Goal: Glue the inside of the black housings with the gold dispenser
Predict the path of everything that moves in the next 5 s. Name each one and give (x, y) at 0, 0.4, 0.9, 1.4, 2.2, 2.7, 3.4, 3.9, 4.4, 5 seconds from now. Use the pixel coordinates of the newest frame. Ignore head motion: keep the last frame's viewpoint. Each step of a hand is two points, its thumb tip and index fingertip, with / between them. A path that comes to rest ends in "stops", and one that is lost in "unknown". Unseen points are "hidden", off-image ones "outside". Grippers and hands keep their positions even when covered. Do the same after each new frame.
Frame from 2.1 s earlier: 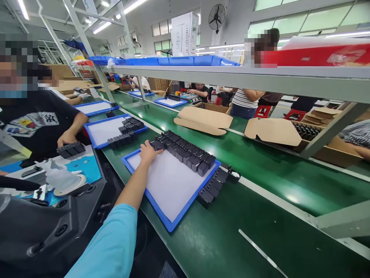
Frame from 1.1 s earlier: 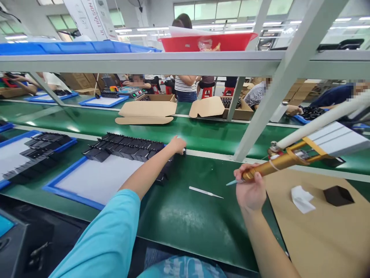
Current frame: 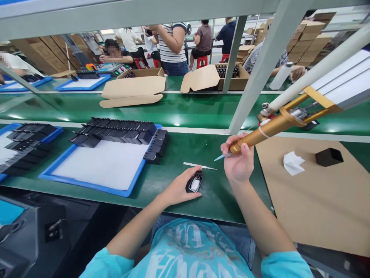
gold glue dispenser: (275, 127) (274, 132) (274, 137) (274, 136) (275, 136) (274, 137) (273, 135) stops
black charger housing: (195, 184) (192, 182) (197, 174) (196, 175) (206, 173) (208, 175) (196, 180) (194, 180) (197, 179) (198, 182)
left hand: (200, 194)/(202, 166) (194, 190)/(191, 168) (199, 178)/(197, 168) (199, 179)/(198, 168) (211, 177)/(209, 167) (213, 178)/(211, 168) (197, 185)/(196, 175) (199, 177)/(202, 173) (199, 183)/(204, 169) (197, 183)/(206, 175)
right hand: (243, 143)/(241, 138) (239, 151)/(242, 138) (251, 155)/(232, 140) (251, 155)/(232, 144) (252, 154)/(233, 140) (252, 156)/(233, 147) (253, 153)/(233, 138) (251, 153)/(234, 137) stops

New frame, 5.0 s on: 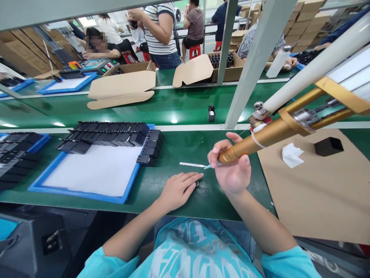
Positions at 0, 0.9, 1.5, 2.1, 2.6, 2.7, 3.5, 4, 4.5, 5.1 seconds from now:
gold glue dispenser: (270, 134) (270, 132) (270, 132) (268, 128) (255, 138) (256, 137) (264, 132) (269, 128) (272, 126) (271, 126)
black charger housing: (195, 183) (193, 183) (185, 186) (100, 164) (135, 175) (137, 175) (111, 161) (108, 163) stops
black charger housing: (212, 114) (212, 114) (212, 114) (212, 114) (212, 114) (212, 114) (212, 114) (138, 110) (179, 168) (186, 184)
left hand: (194, 184)/(203, 175) (197, 183)/(200, 174) (186, 184)/(187, 165) (105, 160)/(96, 154) (119, 168)/(138, 156) (120, 168)/(137, 157) (113, 162)/(106, 155) (153, 117)/(144, 107) (173, 172)/(178, 161) (191, 190)/(193, 177)
right hand: (246, 154)/(229, 137) (245, 153)/(228, 137) (246, 151)/(231, 135) (243, 147)/(235, 138) (247, 147)/(236, 138) (248, 148)/(236, 138) (246, 146)/(237, 137) (247, 143)/(238, 134) (246, 142)/(239, 134) (245, 144)/(237, 137)

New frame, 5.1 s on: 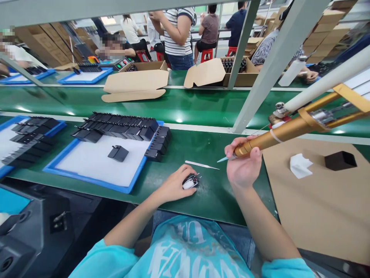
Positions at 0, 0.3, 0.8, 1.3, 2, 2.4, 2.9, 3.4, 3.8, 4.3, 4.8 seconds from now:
gold glue dispenser: (286, 131) (286, 132) (286, 132) (287, 134) (286, 141) (286, 142) (284, 142) (286, 144) (285, 143) (286, 141) (285, 139)
black charger housing: (190, 182) (188, 180) (188, 180) (186, 183) (200, 173) (201, 173) (206, 172) (212, 174) (211, 173) (200, 173) (195, 176)
left hand: (195, 188)/(198, 176) (193, 184)/(193, 170) (194, 184)/(193, 172) (187, 189)/(187, 176) (206, 177)/(203, 167) (206, 178)/(203, 168) (207, 178)/(207, 166) (216, 178)/(216, 167) (216, 177)/(214, 167) (203, 179)/(202, 169) (201, 176)/(205, 166)
right hand: (257, 147)/(249, 140) (255, 148)/(247, 141) (254, 148)/(246, 142) (252, 151)/(250, 141) (259, 160)/(240, 142) (258, 160)/(240, 147) (259, 161)/(240, 138) (259, 163)/(240, 145) (258, 161)/(241, 139) (261, 158)/(246, 135) (259, 156)/(244, 136)

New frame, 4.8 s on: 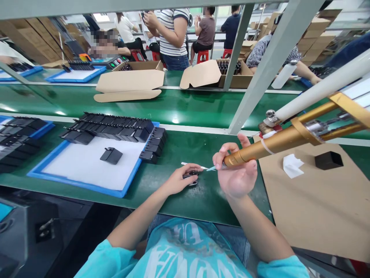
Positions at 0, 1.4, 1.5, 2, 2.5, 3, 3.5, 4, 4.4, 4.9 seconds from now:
gold glue dispenser: (279, 141) (279, 141) (279, 141) (276, 142) (270, 147) (276, 142) stops
black charger housing: (191, 178) (191, 180) (192, 180) (182, 181) (114, 158) (119, 160) stops
black charger housing: hidden (147, 157) (147, 157) (147, 157) (147, 157) (148, 154) (185, 182) (194, 180) (197, 182) (196, 175)
left hand: (197, 178)/(201, 168) (196, 182)/(194, 172) (195, 182)/(195, 172) (179, 170)/(179, 158) (124, 158)/(116, 149) (154, 159)/(140, 144) (183, 191)/(195, 168) (189, 177)/(191, 168) (198, 189)/(197, 176) (198, 180)/(199, 167)
right hand: (254, 158)/(239, 138) (251, 159)/(238, 139) (251, 159)/(238, 140) (252, 159)/(237, 139) (253, 158)/(236, 139) (254, 159)/(237, 139) (249, 157)/(240, 150) (249, 158)/(236, 148) (247, 160)/(237, 147) (246, 161)/(236, 145)

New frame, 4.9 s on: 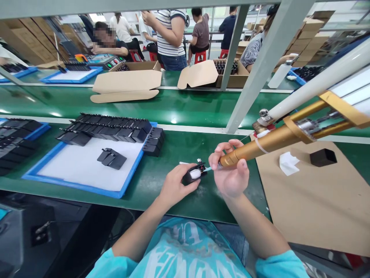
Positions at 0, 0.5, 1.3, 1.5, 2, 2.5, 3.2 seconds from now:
black charger housing: (194, 175) (194, 175) (205, 175) (205, 175) (205, 174) (193, 172) (189, 176)
left hand: (196, 179)/(197, 166) (196, 180)/(197, 166) (209, 179)/(208, 167) (210, 178)/(209, 166) (210, 178)/(208, 166) (197, 177)/(196, 167) (189, 177)/(199, 167)

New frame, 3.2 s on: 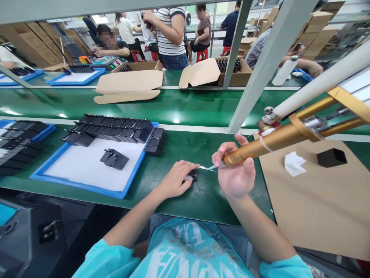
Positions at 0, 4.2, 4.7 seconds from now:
gold glue dispenser: (277, 139) hidden (262, 134)
black charger housing: (109, 157) (74, 140) hidden
black charger housing: (120, 161) (85, 141) hidden
black charger housing: (190, 176) (100, 140) hidden
left hand: (190, 177)/(200, 167) (109, 144)/(89, 131) unknown

